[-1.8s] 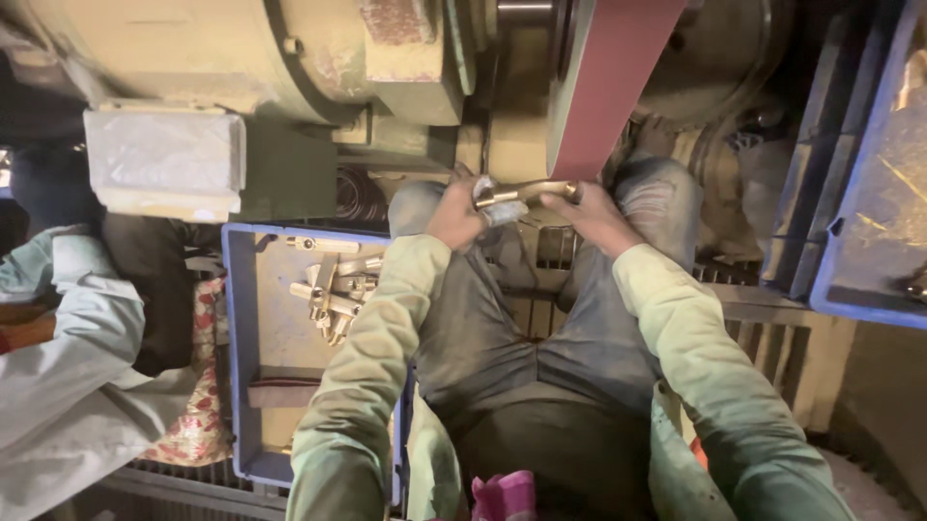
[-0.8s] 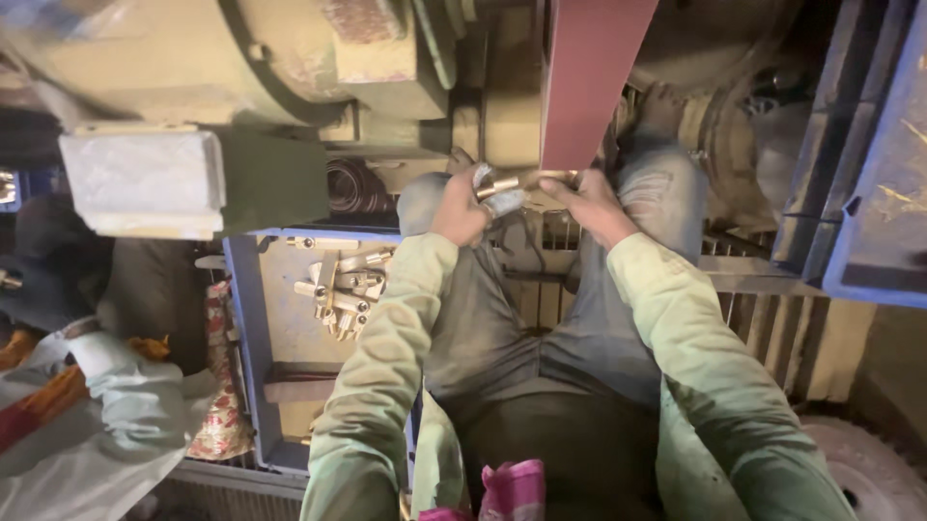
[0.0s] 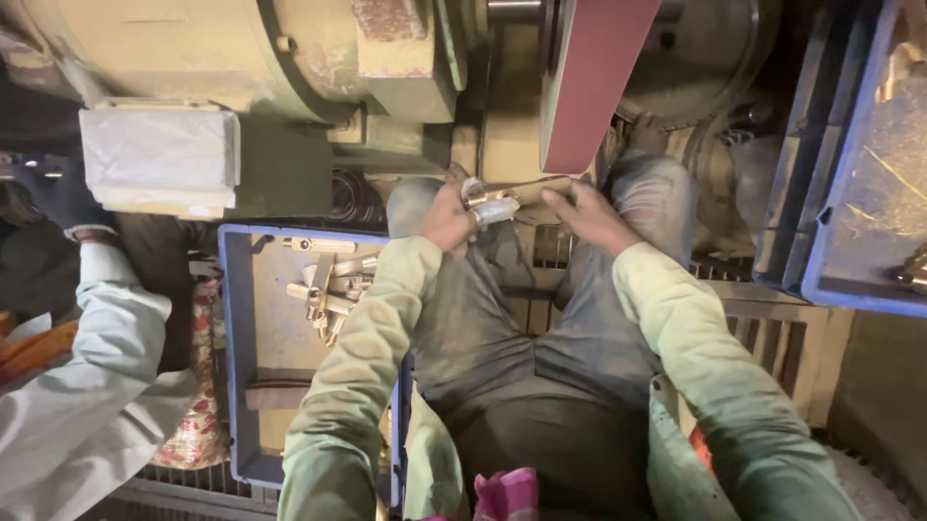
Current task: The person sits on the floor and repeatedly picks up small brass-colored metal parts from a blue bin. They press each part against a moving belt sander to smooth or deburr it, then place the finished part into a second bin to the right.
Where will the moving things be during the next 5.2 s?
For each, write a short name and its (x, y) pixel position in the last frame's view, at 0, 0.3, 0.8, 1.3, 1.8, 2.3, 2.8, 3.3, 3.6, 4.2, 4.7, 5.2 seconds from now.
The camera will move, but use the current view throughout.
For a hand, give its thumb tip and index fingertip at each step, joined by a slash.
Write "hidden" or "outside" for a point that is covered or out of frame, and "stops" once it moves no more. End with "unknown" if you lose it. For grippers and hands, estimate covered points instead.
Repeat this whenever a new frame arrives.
brass lever handle: (521, 192) (516, 196) (530, 199) (513, 187) (323, 295) (314, 279) stops
brass lever handle: hidden hidden hidden hidden hidden outside (614, 314) (562, 216) (561, 195) stops
left hand: (489, 213)/(491, 205) (487, 205)/(492, 191) (508, 193)/(510, 181) (478, 210)/(485, 202) (355, 302)/(369, 301) (397, 204)/(404, 210) (558, 311)/(568, 276) (529, 238)/(532, 229) (538, 211)/(537, 203) (535, 205)/(542, 202) (528, 219)/(534, 189) (530, 211)/(534, 210)
right hand: (546, 195)/(546, 193) (542, 186)/(539, 183) (557, 181)/(557, 181) (544, 195)/(547, 184) (869, 94)/(871, 93) (924, 151)/(913, 146) (613, 335)/(604, 324) (598, 221)/(602, 209) (578, 202)/(593, 197) (574, 207)/(582, 191) (593, 198)/(595, 189) (569, 203)/(565, 177)

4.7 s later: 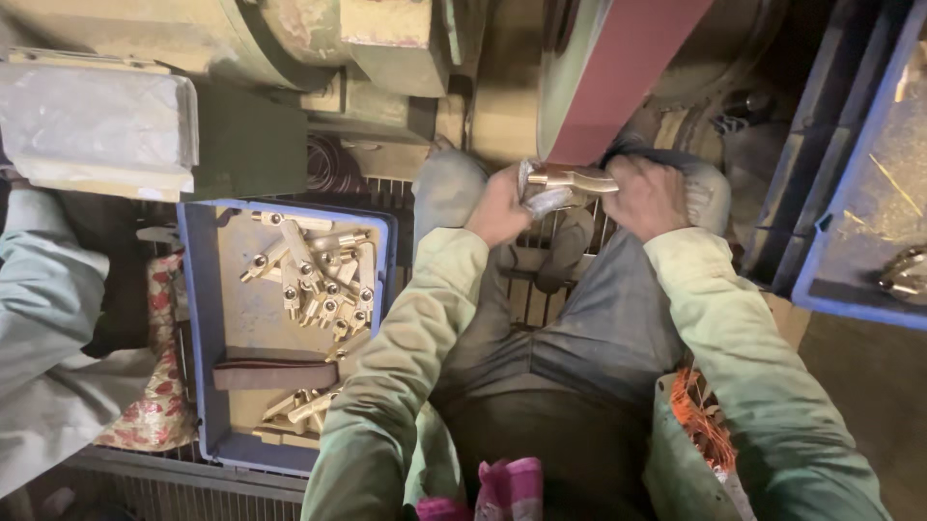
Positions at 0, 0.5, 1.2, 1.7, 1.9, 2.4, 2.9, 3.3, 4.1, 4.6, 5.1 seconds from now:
brass lever handle: (574, 181) (577, 182) (583, 208) (595, 182) (592, 178) (595, 177) (590, 235) (599, 188) (596, 180) (598, 220) (536, 174)
left hand: (543, 203)/(553, 172) (544, 194)/(547, 193) (534, 216)/(543, 189) (562, 192)/(562, 180) (560, 189)/(555, 182) (562, 187)/(561, 177) (562, 247)/(553, 212) (550, 199)/(566, 183) (557, 193)/(561, 177) (571, 230)/(565, 199) (507, 196)/(505, 177)
right hand: (612, 185)/(614, 176) (588, 189)/(584, 161) (600, 233)/(608, 207) (605, 195)/(603, 195) (602, 187)/(596, 181) (607, 191)/(600, 186) (639, 240)/(619, 234) (612, 211)/(613, 211) (604, 191)/(600, 181) (618, 245)/(614, 224) (555, 178)/(547, 171)

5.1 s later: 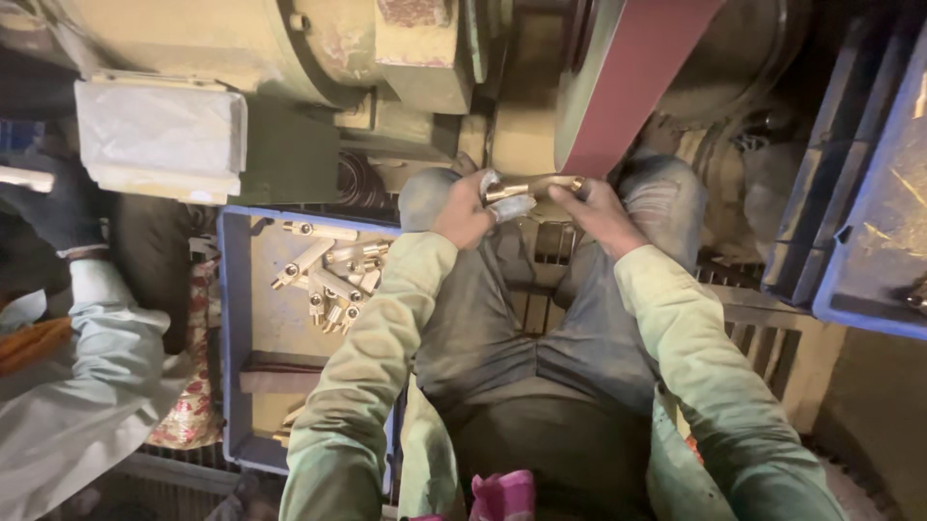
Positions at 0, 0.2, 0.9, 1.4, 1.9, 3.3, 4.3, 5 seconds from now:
brass lever handle: (533, 187) (534, 198) (531, 196) (542, 233) (526, 189) (515, 183) (312, 260) (312, 260)
brass lever handle: hidden hidden hidden hidden hidden hidden outside (578, 246)
left hand: (503, 208)/(502, 189) (501, 208)/(507, 180) (508, 205)/(508, 177) (503, 279)/(503, 247) (501, 214)/(503, 203) (471, 214)/(477, 194) (414, 230)/(437, 223) (558, 259)/(558, 236)
right hand: (552, 191)/(545, 184) (554, 191)/(550, 184) (555, 189)/(550, 187) (583, 263)/(592, 226) (554, 202)/(553, 208) (565, 209)/(573, 206) outside (596, 268)/(606, 243)

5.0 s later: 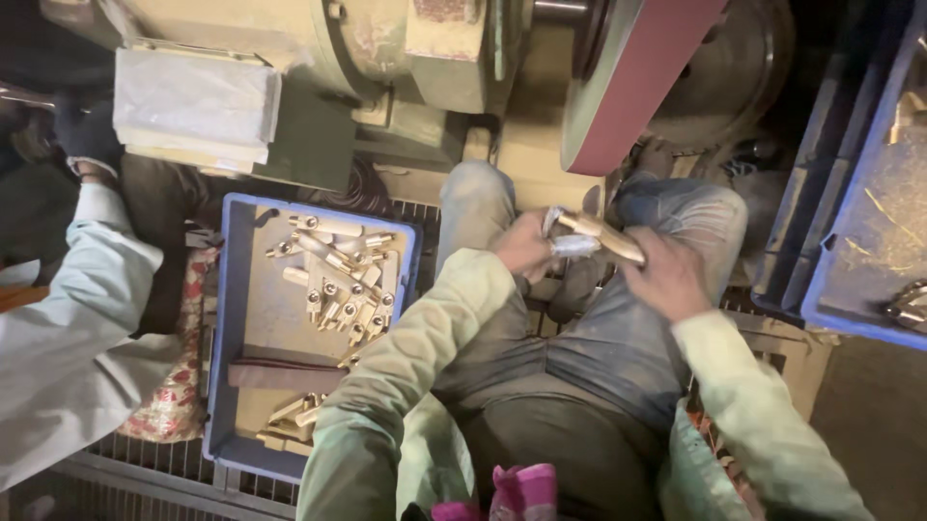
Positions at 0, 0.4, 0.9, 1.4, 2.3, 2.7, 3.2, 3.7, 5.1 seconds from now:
brass lever handle: (600, 236) (597, 196) (596, 198) (596, 188) (590, 191) (595, 239) (593, 199) (608, 211) (617, 186)
left hand: (581, 245)/(581, 226) (583, 201)/(581, 197) (563, 204)/(562, 209) (584, 198)/(578, 175) (558, 208)/(568, 187) (565, 257)/(558, 223) (565, 205)/(567, 200) (560, 217)/(566, 191) (581, 192)/(582, 185)
right hand: (617, 258)/(626, 234) (611, 203)/(627, 203) (605, 212)/(602, 193) (629, 195)/(630, 185) (621, 196)/(621, 185) (625, 251)/(622, 229) (613, 204)/(613, 191) (629, 234)/(619, 225) (625, 195)/(622, 195)

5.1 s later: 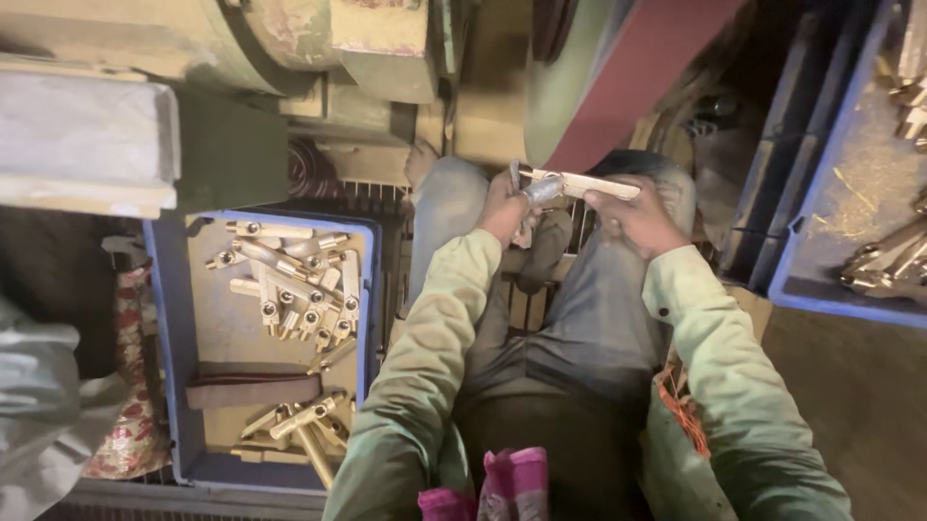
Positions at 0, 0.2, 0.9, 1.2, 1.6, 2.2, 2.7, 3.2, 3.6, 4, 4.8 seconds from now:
brass lever handle: (581, 184) (584, 195) (578, 177) (580, 190) (571, 195) (569, 209) (501, 177) (508, 197) (500, 178) (515, 202) (487, 187)
left hand: (544, 189)/(544, 180) (552, 224)/(550, 191) (528, 202)/(534, 196) (533, 202)/(537, 181) (527, 197)/(527, 182) (543, 250)/(538, 221) (511, 206)/(497, 194) (500, 201)/(506, 174) (499, 196)/(494, 172) (494, 239)/(500, 232) (483, 202)/(495, 170)
right hand: (590, 197)/(586, 194) (598, 241)/(604, 217) (586, 218)/(595, 220) (584, 201)/(583, 199) (576, 192)/(570, 183) (596, 252)/(594, 236) (536, 187)/(528, 181) (548, 182)/(544, 175) (536, 179)/(531, 173) (565, 236)/(576, 202) (533, 186)/(524, 181)

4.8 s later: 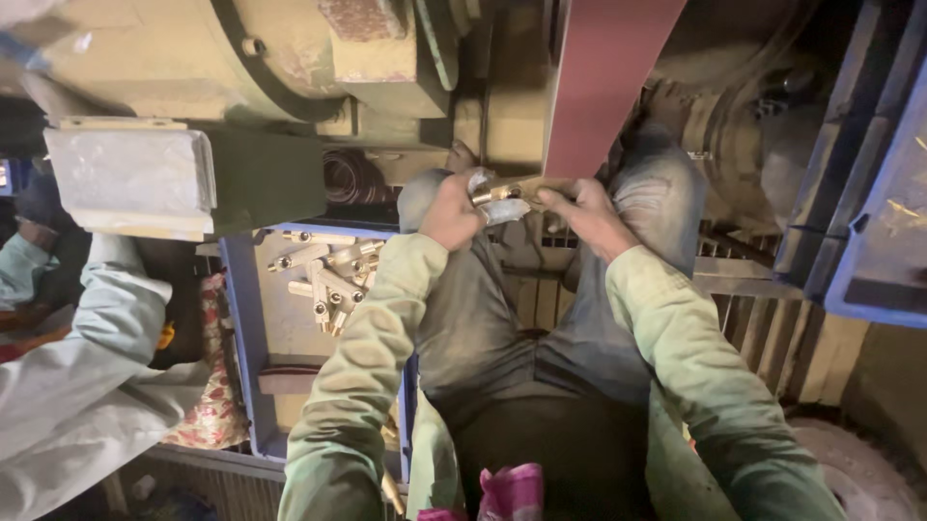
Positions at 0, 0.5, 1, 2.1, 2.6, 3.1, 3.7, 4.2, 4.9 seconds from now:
brass lever handle: (524, 190) (537, 188) (521, 185) (303, 301) stops
brass lever handle: hidden hidden hidden outside (655, 304) (568, 212) (569, 202) (563, 203) (562, 212)
left hand: (486, 215)/(497, 182) (503, 207)/(512, 176) (487, 204)/(490, 172) (368, 253)/(392, 239) (586, 303)/(598, 282) (545, 235)/(547, 224) (542, 212)/(548, 210) (542, 221)/(543, 204) (530, 236)/(535, 236)
right hand: (540, 195)/(534, 189) (557, 189)/(553, 182) (537, 192)/(528, 183) outside (691, 328)/(691, 302) (596, 224)/(596, 205) (578, 215)/(586, 192) (594, 205)/(599, 198) (572, 232)/(584, 209)

